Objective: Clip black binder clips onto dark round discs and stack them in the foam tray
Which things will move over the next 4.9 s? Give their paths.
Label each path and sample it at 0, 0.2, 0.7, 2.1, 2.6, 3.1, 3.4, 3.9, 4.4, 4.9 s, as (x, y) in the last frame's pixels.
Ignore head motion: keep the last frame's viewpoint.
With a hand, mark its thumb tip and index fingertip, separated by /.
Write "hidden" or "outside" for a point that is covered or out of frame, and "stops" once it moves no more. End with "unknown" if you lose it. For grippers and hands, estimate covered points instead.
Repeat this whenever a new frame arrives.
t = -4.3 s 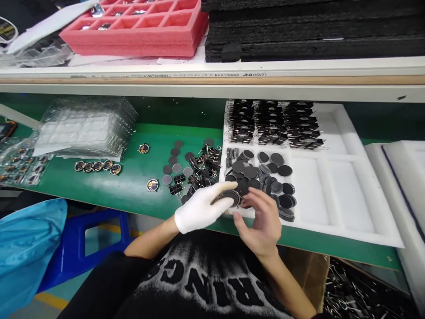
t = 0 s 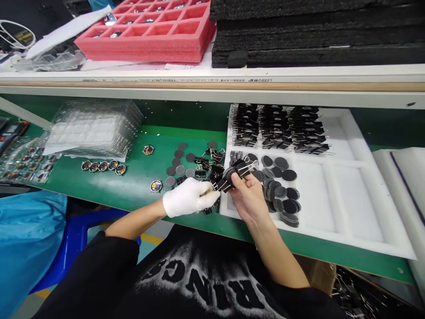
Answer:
dark round disc assembly: (233, 173) (232, 175) (249, 190) hidden hidden (333, 112) stops
black binder clip: (242, 167) (239, 169) (262, 196) hidden hidden (341, 112) stops
black binder clip: (225, 183) (223, 184) (238, 186) hidden hidden (326, 112) stops
round metal-rimmed component: (148, 150) (148, 150) (148, 150) (148, 150) (148, 150) (148, 152) (154, 153) (172, 151) (228, 180) (236, 186)
dark round disc: hidden hidden hidden hidden hidden hidden hidden (291, 191) (228, 178) (236, 184)
left hand: (217, 194)/(203, 202) (216, 194)/(202, 201) (234, 177)/(231, 185) (211, 225)/(221, 220) unknown
right hand: (232, 172)/(234, 170) (230, 175)/(232, 172) (273, 218)/(259, 163) unknown

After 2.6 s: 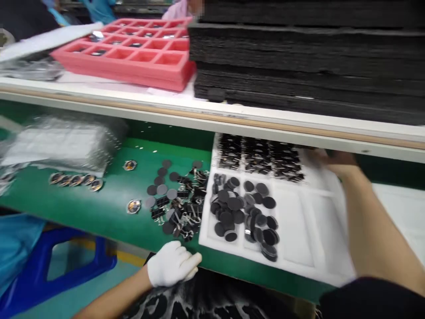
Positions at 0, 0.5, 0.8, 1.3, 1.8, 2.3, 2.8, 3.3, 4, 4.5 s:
round metal-rimmed component: (130, 165) (129, 168) (136, 170) (151, 175) (205, 213) (213, 220) (203, 216) (204, 226) (216, 215) (239, 206)
dark round disc: hidden hidden hidden (269, 223) (206, 210) (213, 217) (204, 214) (205, 223) (216, 213) (240, 204)
black binder clip: hidden hidden hidden hidden hidden hidden (190, 198) (200, 215) (207, 217) (236, 213)
right hand: (310, 144)/(311, 141) (270, 225)/(266, 212) (264, 221)/(263, 213) (261, 221)/(267, 221) (205, 213)/(213, 210) (214, 220)/(213, 216) (204, 217)/(200, 208) (205, 227)/(202, 218) (215, 214)/(213, 212) (239, 200)/(233, 203)

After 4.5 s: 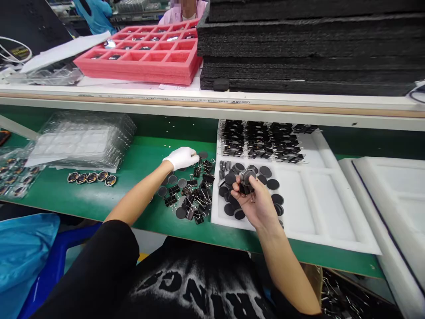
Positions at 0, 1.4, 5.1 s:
round metal-rimmed component: (248, 180) (231, 187) hidden
dark round disc: (248, 178) (231, 185) hidden
black binder clip: (197, 158) (213, 190) hidden
left hand: (199, 158)/(191, 164) (199, 196)/(181, 198) (111, 185)/(112, 177)
right hand: (247, 174)/(242, 179) (229, 191)/(227, 189) unknown

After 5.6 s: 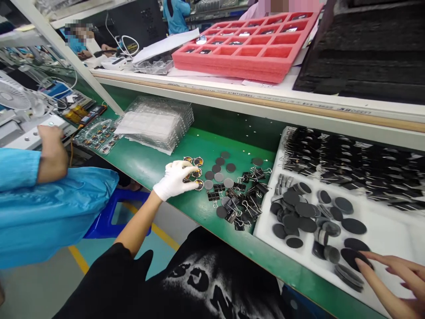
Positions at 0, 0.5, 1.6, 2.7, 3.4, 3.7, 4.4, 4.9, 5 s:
round metal-rimmed component: hidden (207, 177) (272, 210) (281, 214) (285, 197) (314, 197) (283, 218) (297, 212) (295, 216)
dark round disc: (343, 243) (326, 237) (272, 208) (281, 213) (285, 196) (315, 195) (284, 216) (297, 210) (296, 214)
black binder clip: hidden hidden hidden (271, 203) (273, 197) (311, 204) (303, 221) (316, 216) (314, 220)
black binder clip: hidden hidden hidden hidden hidden (260, 171) (270, 202) (277, 208) (279, 213)
left hand: (198, 180)/(198, 168) (211, 182)/(209, 171) (249, 176)/(238, 171) (263, 214)/(245, 202) (263, 203)/(245, 205) (262, 174)/(243, 172) (262, 204)/(241, 202) (260, 207)/(241, 205) (260, 212)/(241, 209)

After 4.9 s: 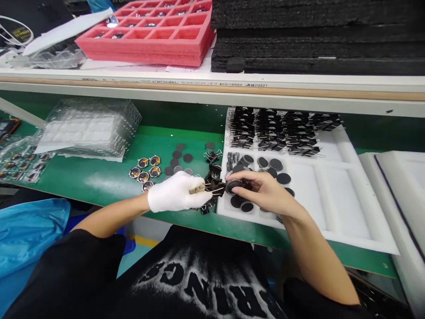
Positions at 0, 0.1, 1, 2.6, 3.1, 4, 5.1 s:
round metal-rimmed component: (234, 187) (234, 191) (233, 184) hidden (345, 128) hidden hidden
dark round disc: (234, 185) (234, 189) (233, 183) hidden (345, 127) hidden hidden
round metal-rimmed component: (155, 171) (155, 171) (155, 171) (155, 171) (155, 171) (155, 171) (211, 181)
dark round disc: hidden hidden hidden hidden hidden (285, 194) (209, 180)
left hand: (207, 193)/(191, 196) (208, 197)/(192, 201) (225, 179)/(211, 203) (201, 216)/(204, 209) (201, 216)/(205, 208) (153, 180)/(147, 168) (210, 186)/(211, 173)

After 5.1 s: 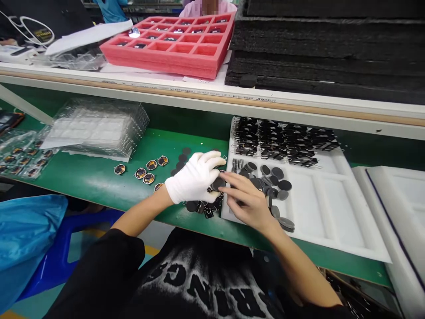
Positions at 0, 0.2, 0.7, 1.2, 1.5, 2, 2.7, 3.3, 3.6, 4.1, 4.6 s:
round metal-rimmed component: (218, 184) (226, 186) (243, 177) (235, 184) (235, 187) (240, 191) (256, 179) (236, 192) (236, 191) (241, 178) (240, 164)
dark round disc: (218, 183) (226, 184) (244, 174) (238, 180) (238, 183) (243, 188) (261, 176) (240, 189) (241, 189) (243, 176) (241, 162)
black binder clip: hidden hidden (219, 160) (229, 173) (230, 176) (233, 193) (271, 170) (249, 189) (249, 188) (253, 173) (251, 159)
black binder clip: hidden hidden hidden hidden hidden hidden (223, 155) (231, 184) (232, 185) (232, 180) (207, 145)
left hand: (219, 189)/(220, 176) (220, 186)/(226, 170) (216, 161)/(207, 161) (219, 173)/(206, 182) (224, 185)/(206, 184) (225, 202)/(207, 198) (228, 155)/(220, 157) (223, 193)/(210, 183) (226, 193)/(209, 188) (226, 187)/(213, 193) (207, 144)/(198, 156)
right hand: (226, 193)/(218, 185) (225, 185)/(222, 177) (245, 175)/(242, 174) (237, 182)/(235, 174) (240, 184)/(237, 177) (241, 194)/(236, 191) (260, 176)/(260, 171) (237, 201)/(236, 187) (239, 196)/(240, 183) (244, 174)/(247, 172) (242, 162)/(250, 153)

